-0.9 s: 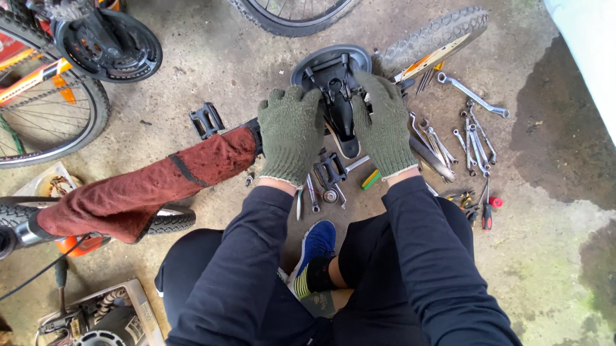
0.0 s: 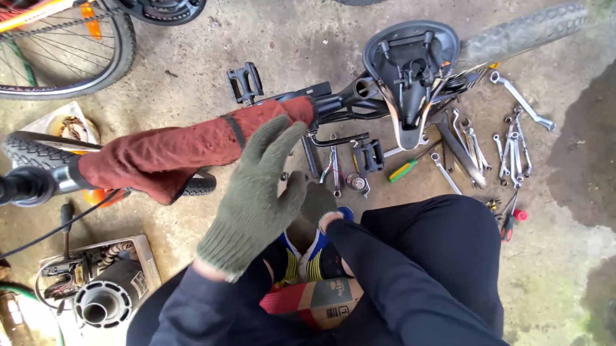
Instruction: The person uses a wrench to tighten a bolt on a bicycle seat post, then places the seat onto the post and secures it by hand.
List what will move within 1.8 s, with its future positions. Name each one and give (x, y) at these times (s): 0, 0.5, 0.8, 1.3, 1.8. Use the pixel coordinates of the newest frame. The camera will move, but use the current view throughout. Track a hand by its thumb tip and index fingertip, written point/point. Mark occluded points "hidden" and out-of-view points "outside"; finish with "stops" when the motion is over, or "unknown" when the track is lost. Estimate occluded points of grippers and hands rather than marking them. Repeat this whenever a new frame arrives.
small dark metal clamp part: hidden hidden hidden (311, 174) (334, 180)
left hand: (297, 181)/(300, 124) (264, 175)/(252, 136) (276, 188)/(268, 150) (289, 195)/(307, 173) (331, 191)/(333, 169)
right hand: (304, 196)/(307, 193) (314, 167)/(316, 167) (308, 164)/(309, 163) (299, 182)/(303, 169) (341, 180)/(336, 141)

